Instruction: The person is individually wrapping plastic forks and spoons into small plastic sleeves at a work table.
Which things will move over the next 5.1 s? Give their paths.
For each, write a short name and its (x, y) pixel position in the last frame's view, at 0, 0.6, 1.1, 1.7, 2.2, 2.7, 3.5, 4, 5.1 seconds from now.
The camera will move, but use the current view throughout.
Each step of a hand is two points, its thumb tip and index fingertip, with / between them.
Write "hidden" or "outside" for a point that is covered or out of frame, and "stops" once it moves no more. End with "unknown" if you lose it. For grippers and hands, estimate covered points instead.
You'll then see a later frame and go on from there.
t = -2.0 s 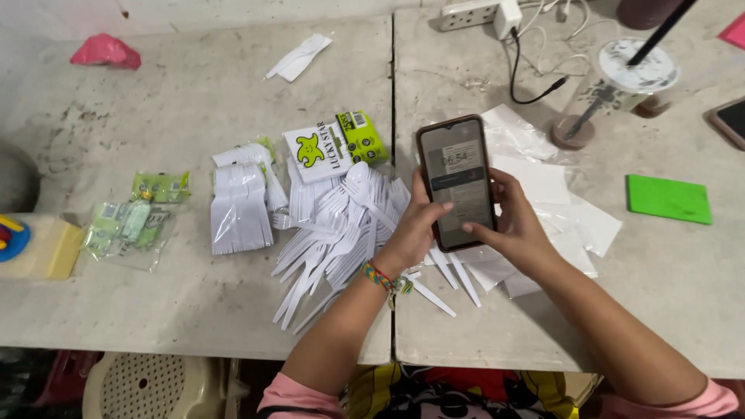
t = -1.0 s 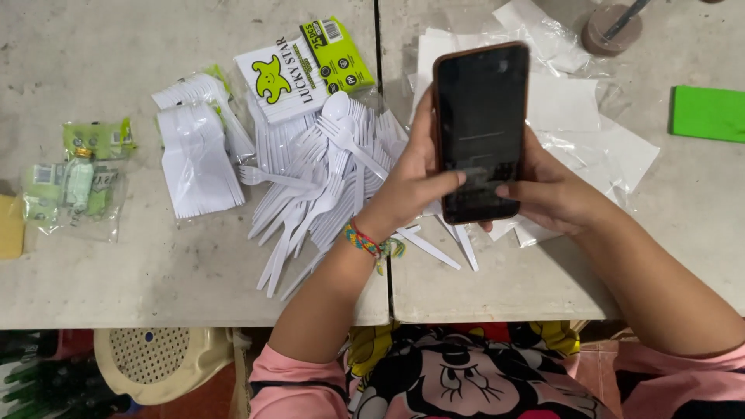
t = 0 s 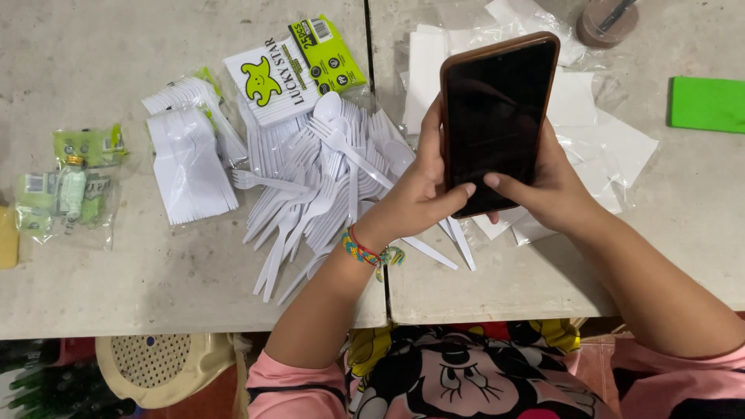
smartphone in brown case: (496, 126) (482, 131) (480, 122) (478, 123) (463, 135) (454, 143) (481, 129) (705, 19) (731, 83)
left hand: (473, 177)/(441, 84) (470, 170)/(430, 79) (474, 177)/(425, 81) (470, 177)/(423, 86) (457, 160)/(419, 91) (458, 165)/(476, 113) (479, 172)/(504, 121) (491, 164)/(503, 88) (486, 169)/(503, 106)
right hand: (486, 190)/(502, 100) (498, 204)/(505, 103) (481, 211)/(497, 100) (471, 206)/(496, 101) (454, 224)/(473, 134) (464, 216)/(488, 109) (493, 197)/(491, 106) (739, 33)/(646, 16) outside/(743, 41)

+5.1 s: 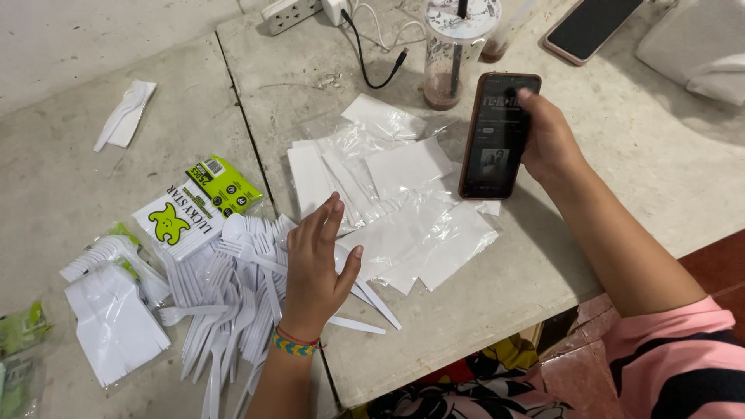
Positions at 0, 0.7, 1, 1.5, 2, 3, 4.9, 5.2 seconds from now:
smartphone in brown case: (499, 136) (585, 81) (506, 61) (480, 75) stops
left hand: (358, 246)/(343, 202) (361, 247)/(344, 205) (362, 248)/(346, 206) (363, 249)/(347, 206) (369, 249)/(355, 206) (382, 258)/(370, 221) (319, 217)/(316, 211) (328, 221)/(327, 214)
right hand: (522, 89)/(508, 100) (655, 42)/(624, 29) (563, 20)/(536, 9) (527, 43)/(497, 36) (527, 51)/(505, 48) (404, 240)/(405, 196) unknown

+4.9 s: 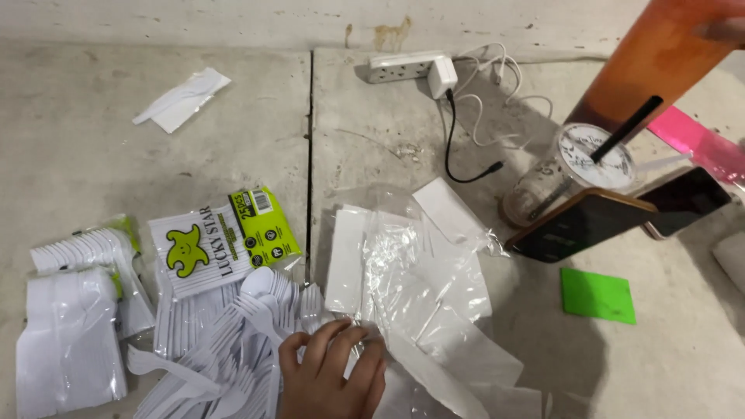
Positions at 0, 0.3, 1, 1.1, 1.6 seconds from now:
tall orange tumbler: hidden (606, 94) (574, 134) stops
left hand: (380, 353)/(379, 345) (386, 358)/(389, 351) (389, 390)/(409, 358) (387, 395)/(399, 382) (394, 413)/(387, 399)

